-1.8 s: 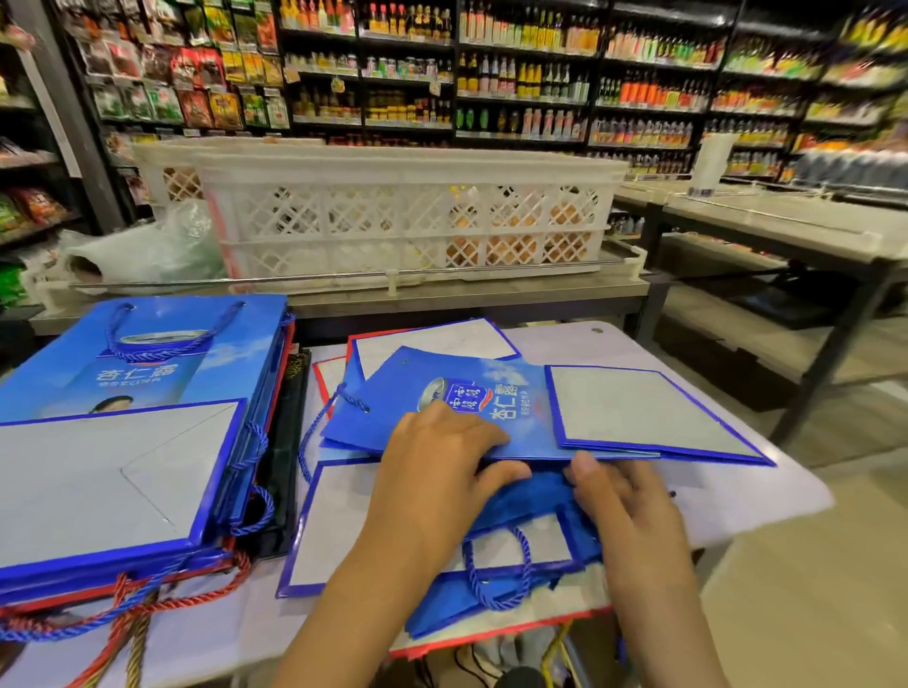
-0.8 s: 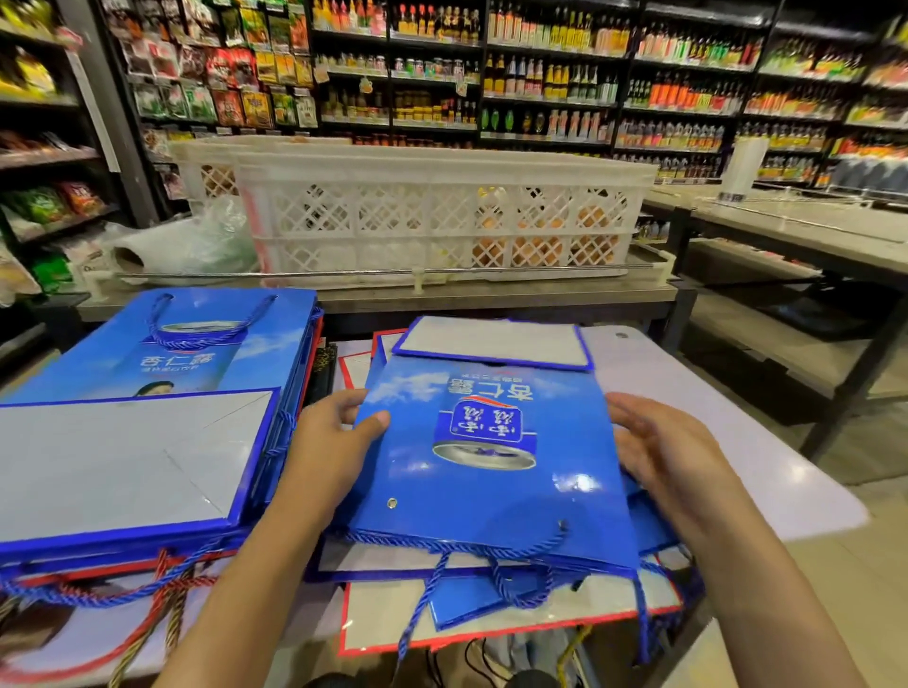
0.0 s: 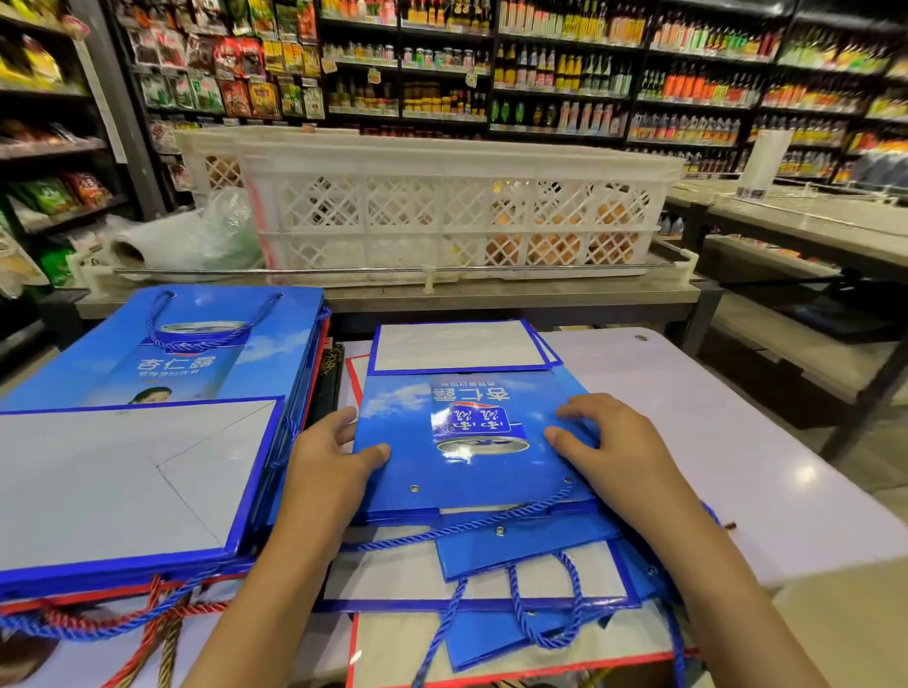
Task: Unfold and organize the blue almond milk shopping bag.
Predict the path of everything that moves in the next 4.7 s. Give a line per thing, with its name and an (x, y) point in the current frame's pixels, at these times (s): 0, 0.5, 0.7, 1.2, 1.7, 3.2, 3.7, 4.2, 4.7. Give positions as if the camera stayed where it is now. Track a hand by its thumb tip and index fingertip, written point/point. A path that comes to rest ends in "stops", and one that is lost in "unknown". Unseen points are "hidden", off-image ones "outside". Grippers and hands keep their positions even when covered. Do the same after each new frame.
left hand: (383, 445)/(357, 407) (395, 428)/(371, 400) (401, 466)/(384, 429) (418, 484)/(404, 498) (445, 459)/(430, 512) (416, 480)/(420, 468) (434, 489)/(415, 459) (436, 490)/(428, 468) (433, 491)/(426, 465)
right hand: (549, 426)/(556, 406) (538, 448)/(533, 427) (540, 447)/(535, 428) (543, 436)/(534, 433) (467, 484)/(470, 511) (445, 457)/(434, 457) (448, 439)/(436, 453) (449, 455)/(441, 450) (451, 454)/(439, 466)

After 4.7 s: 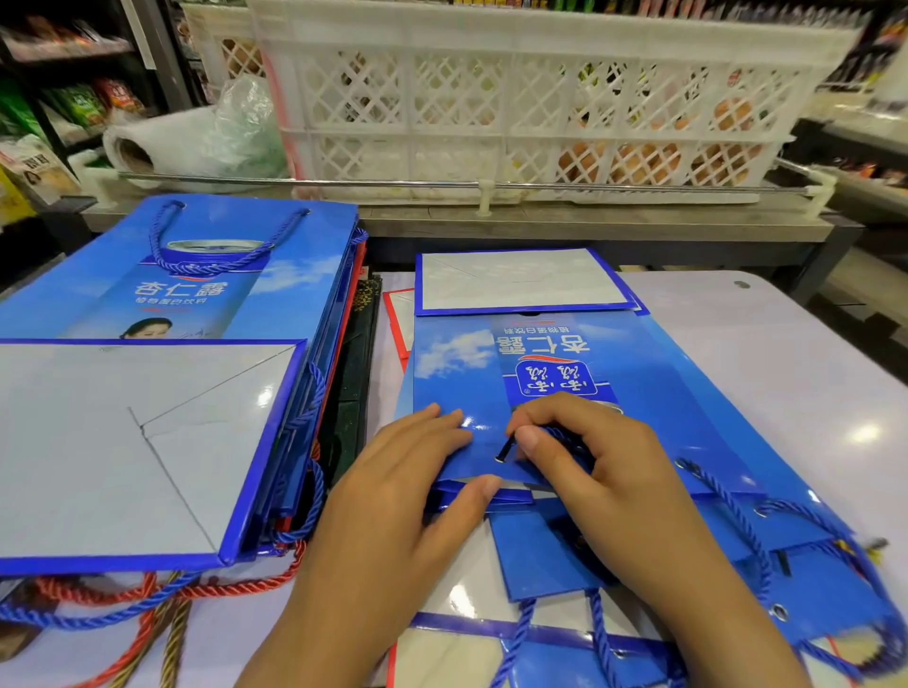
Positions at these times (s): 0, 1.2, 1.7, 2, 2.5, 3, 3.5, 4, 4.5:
left hand: (495, 477)/(482, 435) (478, 453)/(495, 432) (470, 426)/(493, 412) (486, 405)/(502, 412) (489, 427)/(511, 419) (470, 421)/(478, 414) (484, 432)/(478, 426) (493, 436)/(485, 426) (487, 423)/(473, 417)
right hand: (520, 430)/(503, 444) (510, 460)/(488, 447) (534, 432)/(544, 432) (509, 437)/(508, 457) (518, 442)/(524, 462) (505, 452)/(501, 474) (507, 393)/(518, 438) (554, 366)/(549, 421) (737, 382)/(724, 401)

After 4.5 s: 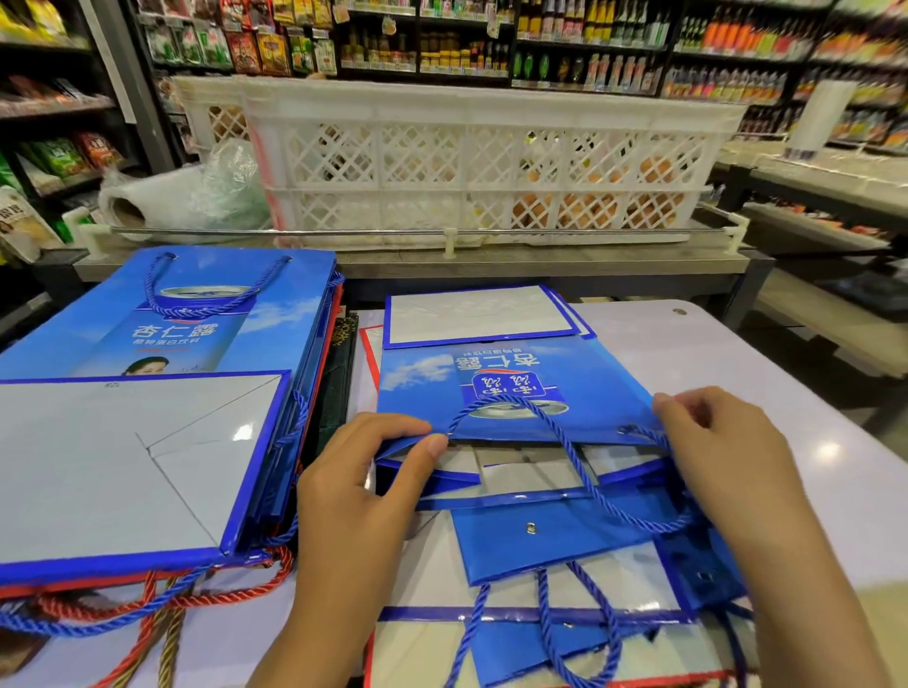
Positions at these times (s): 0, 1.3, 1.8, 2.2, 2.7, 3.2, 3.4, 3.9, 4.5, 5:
blue almond milk bag with can logo: (499, 372) (431, 369) (454, 340) (466, 324) (510, 377) (506, 387) (508, 376) (512, 384) (505, 373) (506, 381)
left hand: (448, 433)/(437, 430) (514, 224)/(482, 266) unknown
right hand: (658, 393)/(653, 410) (577, 327)/(482, 292) (484, 403)/(471, 406) (597, 400)/(599, 364) (631, 409)/(625, 384) (611, 435)/(621, 394) (641, 416)/(633, 395) (660, 435)/(675, 463) (662, 459)/(673, 480) (631, 439)/(617, 453)

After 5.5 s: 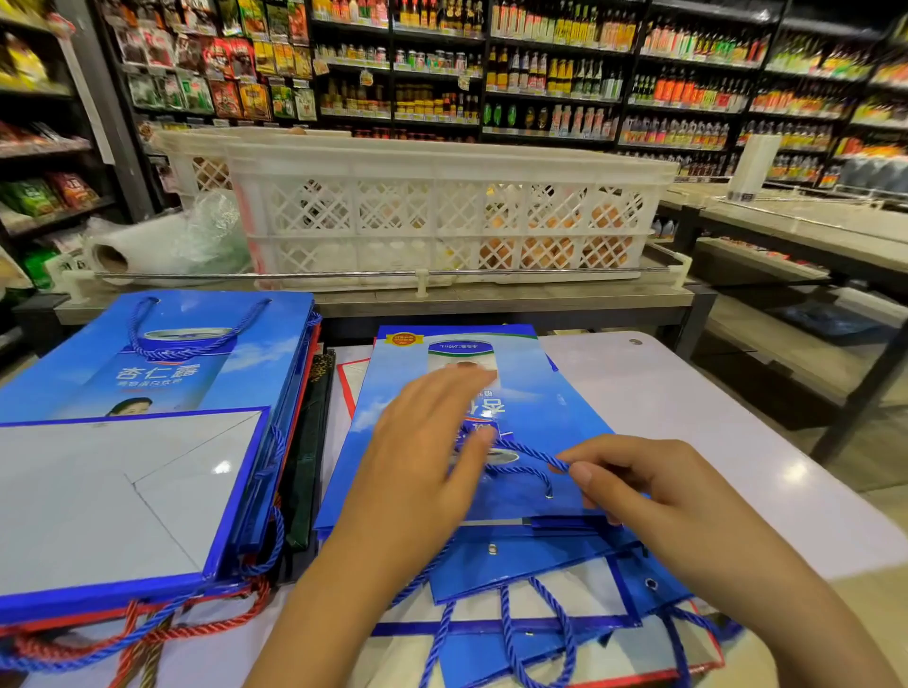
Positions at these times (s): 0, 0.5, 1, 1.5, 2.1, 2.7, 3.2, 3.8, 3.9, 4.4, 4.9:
blue almond milk bag with can logo: (475, 414) (467, 415) (468, 409) (473, 408) (472, 409) (467, 408) (465, 407) (466, 399) (466, 400) (466, 400) (455, 396)
left hand: (490, 425)/(497, 382) (454, 412)/(446, 371) (415, 536)/(414, 451) (411, 522)/(428, 457) (406, 515)/(425, 467) (394, 504)/(419, 458) (416, 477)/(443, 461) (410, 466)/(428, 444) (408, 465)/(429, 446) (405, 467)/(431, 458) (392, 468)/(403, 457)
right hand: (567, 460)/(546, 479) (500, 480)/(484, 469) (460, 447)/(452, 449) (435, 464)/(434, 448) (419, 480)/(422, 479) (439, 506)/(407, 465) (447, 476)/(450, 469) (423, 487)/(435, 501) (423, 482)/(428, 489) (437, 486)/(438, 501) (494, 426)/(480, 459)

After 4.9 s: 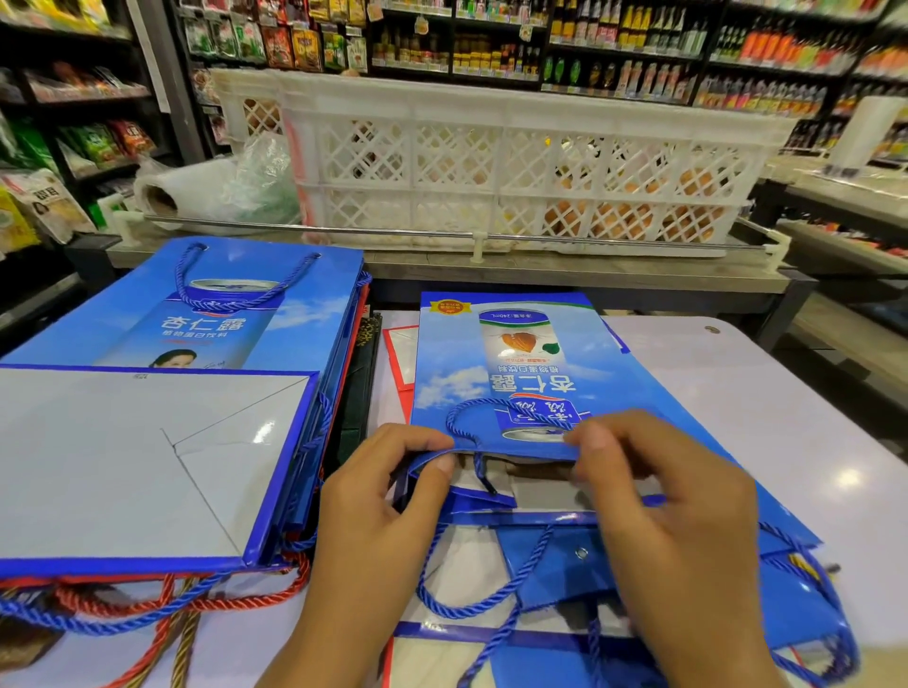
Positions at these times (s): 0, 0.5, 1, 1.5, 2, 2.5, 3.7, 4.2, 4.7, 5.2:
blue almond milk bag with can logo: (531, 380) (530, 381) (529, 384) (527, 382) (529, 384) (545, 383) (625, 417) (605, 355) (504, 214) (166, 320)
left hand: (450, 457)/(461, 443) (455, 458)/(467, 450) (458, 463)/(466, 451) (453, 455)/(459, 444) (442, 452)/(455, 436) (409, 397)/(428, 377) (481, 316)/(526, 294) (466, 382)/(470, 379) (313, 182)/(320, 116) outside/(23, 258)
right hand: (584, 423)/(557, 458) (461, 429)/(479, 459) (469, 421)/(479, 448) (520, 390)/(524, 416) (561, 526)/(567, 451) (611, 463)/(578, 459) (493, 241)/(525, 280) (681, 183)/(681, 220) (674, 214)/(659, 228) (334, 324)/(324, 350)

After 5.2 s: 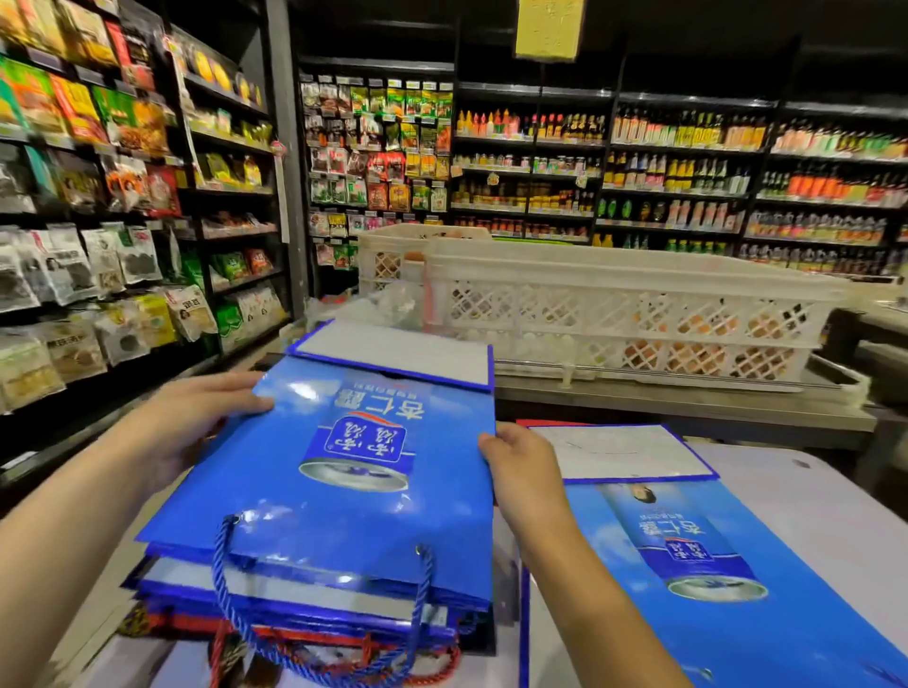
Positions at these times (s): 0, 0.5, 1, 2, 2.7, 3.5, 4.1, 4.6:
blue almond milk bag with can logo: (366, 433) (353, 465) (357, 472) (365, 477) (353, 466) stops
blue almond milk bag with woman's portrait: (681, 539) (681, 539) (681, 539) (681, 539) (677, 543) (648, 529) (649, 530) (660, 534)
left hand: (269, 410)/(284, 385) (264, 447)/(276, 442) (280, 450)/(278, 436) (372, 475)/(324, 444) (686, 619)/(660, 569) (646, 657)/(598, 552) (644, 658)/(600, 553) (722, 681)/(688, 663)
right hand: (479, 443)/(470, 463) (456, 462)/(464, 453) (434, 462)/(422, 444) (414, 465)/(416, 467) (762, 623)/(743, 580) (803, 662)/(783, 609) (794, 659)/(800, 662) (738, 651)/(748, 652)

